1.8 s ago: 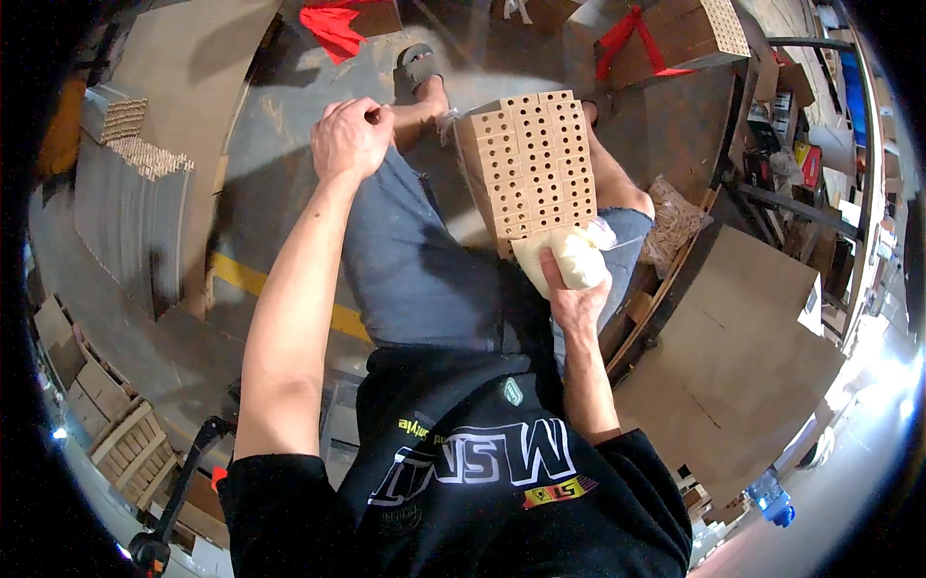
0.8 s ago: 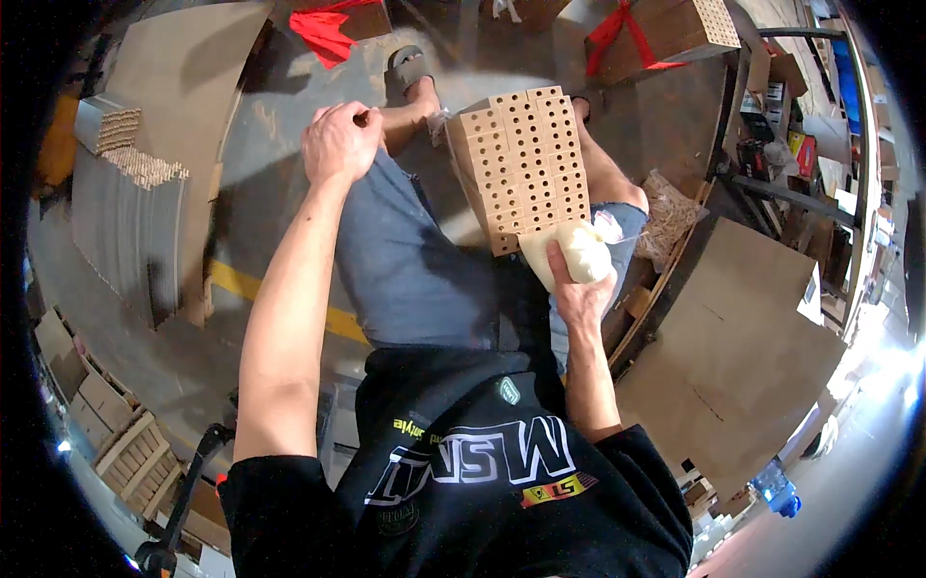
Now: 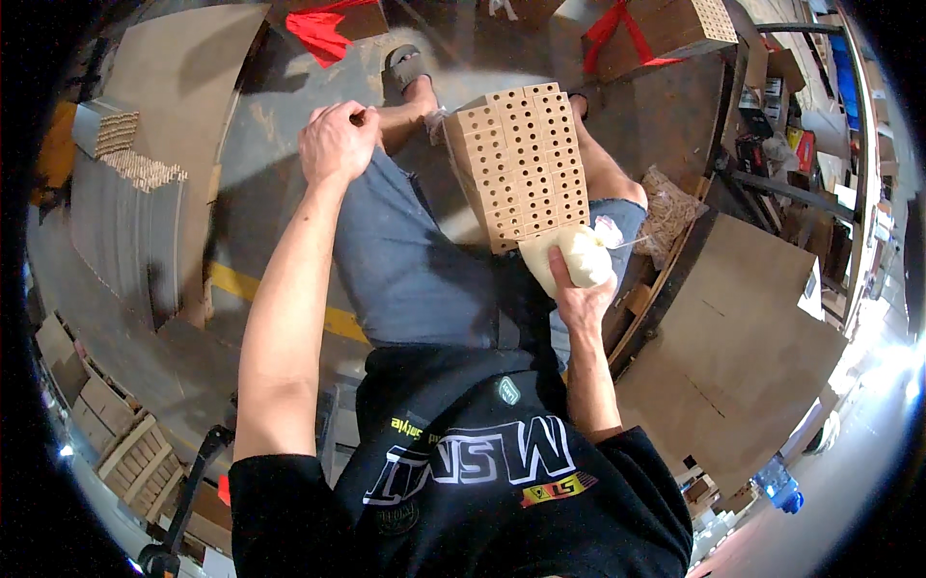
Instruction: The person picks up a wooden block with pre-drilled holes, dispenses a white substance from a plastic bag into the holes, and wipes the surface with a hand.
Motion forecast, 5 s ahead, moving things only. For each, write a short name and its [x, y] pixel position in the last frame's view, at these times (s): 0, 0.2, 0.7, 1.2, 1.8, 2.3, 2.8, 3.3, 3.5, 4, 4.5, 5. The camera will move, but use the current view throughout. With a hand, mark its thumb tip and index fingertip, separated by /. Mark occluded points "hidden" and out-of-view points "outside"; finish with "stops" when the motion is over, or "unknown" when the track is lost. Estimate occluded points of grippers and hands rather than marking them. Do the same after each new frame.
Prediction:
plastic piping bag of white glue: [570, 256] [575, 262] [559, 259] [570, 265] [648, 184] [602, 124] [603, 146] [598, 144] [595, 144] [592, 146] [579, 145] [589, 163]
right hand: [553, 249]/[568, 236] [557, 254]/[573, 240] [539, 255]/[555, 240] [560, 259]/[576, 240] [681, 179]/[651, 151] [597, 114]/[600, 107] [584, 139]/[608, 126] [580, 133]/[601, 126] [571, 137]/[595, 127] [571, 138]/[594, 130] [554, 140]/[577, 127] [562, 159]/[590, 143]

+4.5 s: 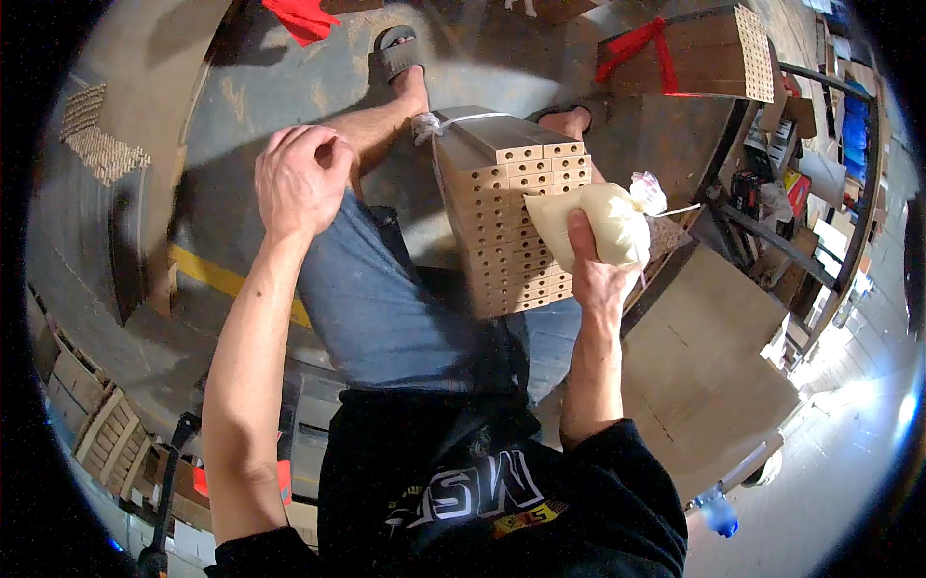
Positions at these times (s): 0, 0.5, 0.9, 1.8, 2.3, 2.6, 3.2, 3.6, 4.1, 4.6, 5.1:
plastic piping bag of white glue: [593, 223] [599, 239] [592, 238] [630, 244] [660, 276] [630, 261] [606, 251] [618, 265] [590, 253] [601, 271] [587, 261]
right hand: [568, 215]/[594, 196] [571, 234]/[603, 212] [569, 230]/[600, 212] [624, 235]/[634, 218] [708, 285]/[683, 235] [660, 262]/[640, 232] [608, 238]/[620, 227] [602, 258]/[627, 237] [572, 242]/[599, 225] [593, 258]/[602, 248] [569, 254]/[593, 235]

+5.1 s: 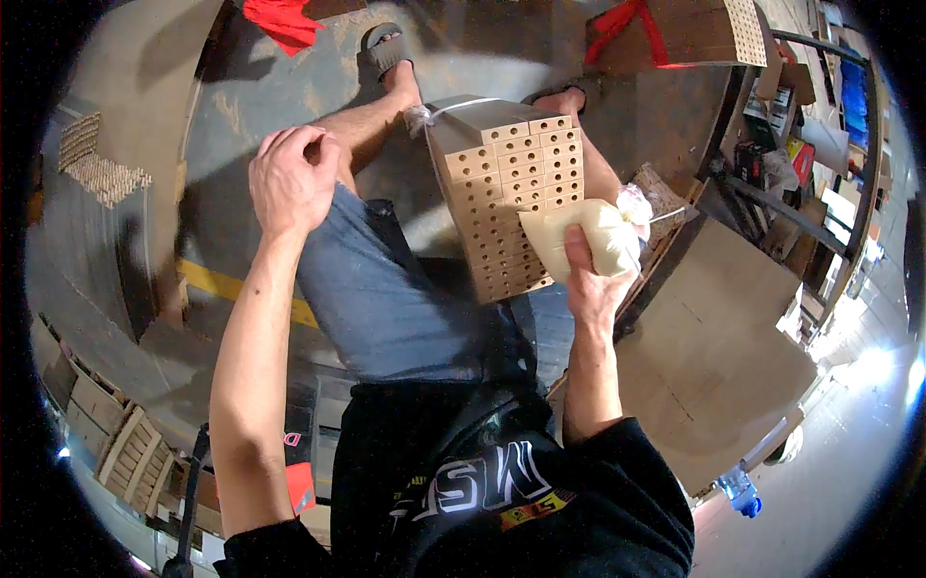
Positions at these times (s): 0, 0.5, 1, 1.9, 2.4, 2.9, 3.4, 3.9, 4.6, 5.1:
plastic piping bag of white glue: [586, 237] [605, 237] [611, 249] [605, 258] [584, 247] [591, 259] [587, 258] [604, 256] [639, 286] [619, 267]
right hand: [567, 230]/[590, 210] [598, 224]/[609, 212] [599, 235]/[613, 223] [591, 246]/[611, 229] [565, 240]/[585, 223] [580, 251]/[598, 234] [571, 250]/[591, 234] [594, 244]/[611, 232] [683, 285]/[654, 240] [628, 265]/[633, 242]

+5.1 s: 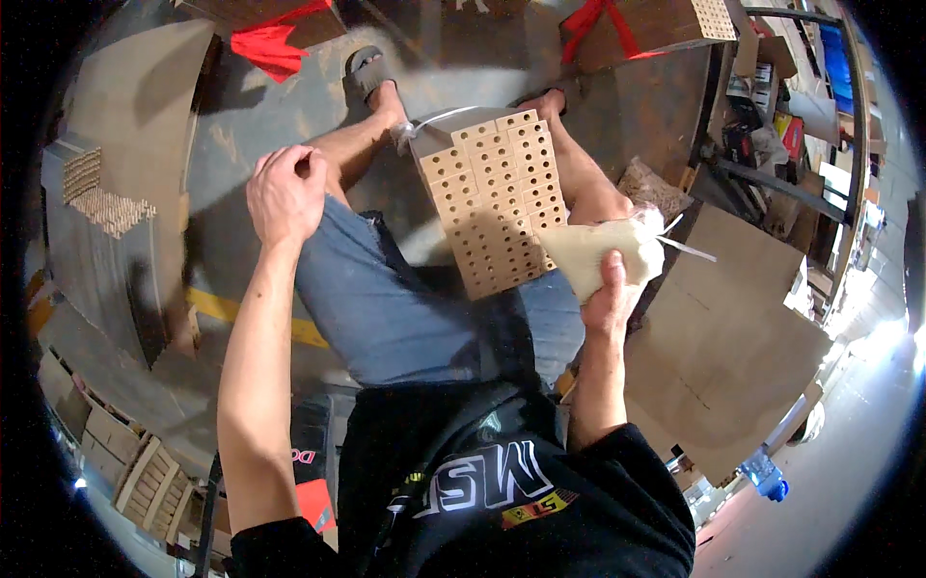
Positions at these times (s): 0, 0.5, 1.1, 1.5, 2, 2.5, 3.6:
plastic piping bag of white glue: [605, 253] [585, 254] [590, 264] [572, 262] [568, 258] [589, 270] [572, 270]
right hand: [613, 249]/[618, 227] [576, 249]/[591, 231] [580, 257]/[590, 240] [560, 258]/[571, 242] [552, 254]/[566, 238] [583, 262]/[596, 244] [561, 266]/[571, 249]

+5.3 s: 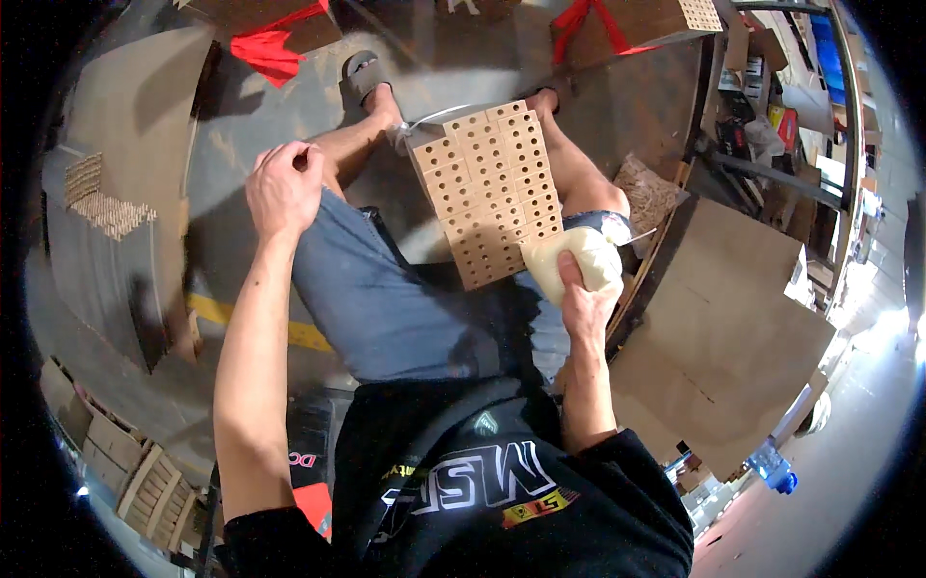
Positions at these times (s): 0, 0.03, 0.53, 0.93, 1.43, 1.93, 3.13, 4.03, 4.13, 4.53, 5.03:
plastic piping bag of white glue: [576, 262] [576, 262] [589, 275] [569, 269] [565, 266] [576, 279] [582, 272] [580, 283] [581, 283] [584, 289] [567, 285]
right hand: [564, 253]/[575, 240] [565, 254]/[576, 240] [610, 270]/[600, 248] [564, 270]/[571, 247] [555, 262]/[566, 244] [569, 273]/[580, 256] [574, 264]/[586, 249] [571, 275]/[584, 261] [570, 274]/[583, 260] [573, 280]/[584, 267] [556, 278]/[571, 263]

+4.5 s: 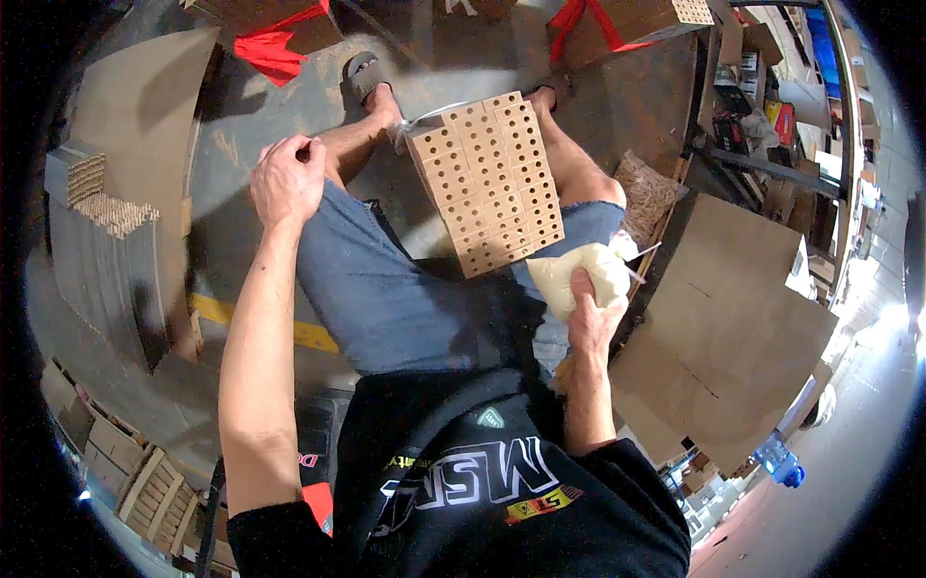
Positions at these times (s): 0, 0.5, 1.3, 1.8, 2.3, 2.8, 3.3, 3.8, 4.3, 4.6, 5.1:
plastic piping bag of white glue: [583, 277] [566, 273] [620, 292] [606, 314] [628, 305] [644, 292] [651, 226] [614, 172] [599, 173] [591, 178] [590, 172]
left hand: [315, 140]/[306, 143] [314, 140]/[306, 144] [314, 139]/[304, 145] [314, 141]/[306, 137] [297, 237]/[285, 222] [352, 209]/[346, 210] [498, 60]/[496, 69] [503, 66]/[487, 61] [496, 73]/[482, 67] stops
right hand: [572, 268]/[583, 256] [555, 266]/[570, 252] [658, 280]/[626, 244] [637, 302]/[612, 298] [652, 304]/[632, 283] [672, 282]/[664, 265] [672, 228]/[660, 194] [610, 169]/[601, 156] [582, 166]/[585, 156] [576, 168]/[586, 163] [574, 162]/[574, 156]

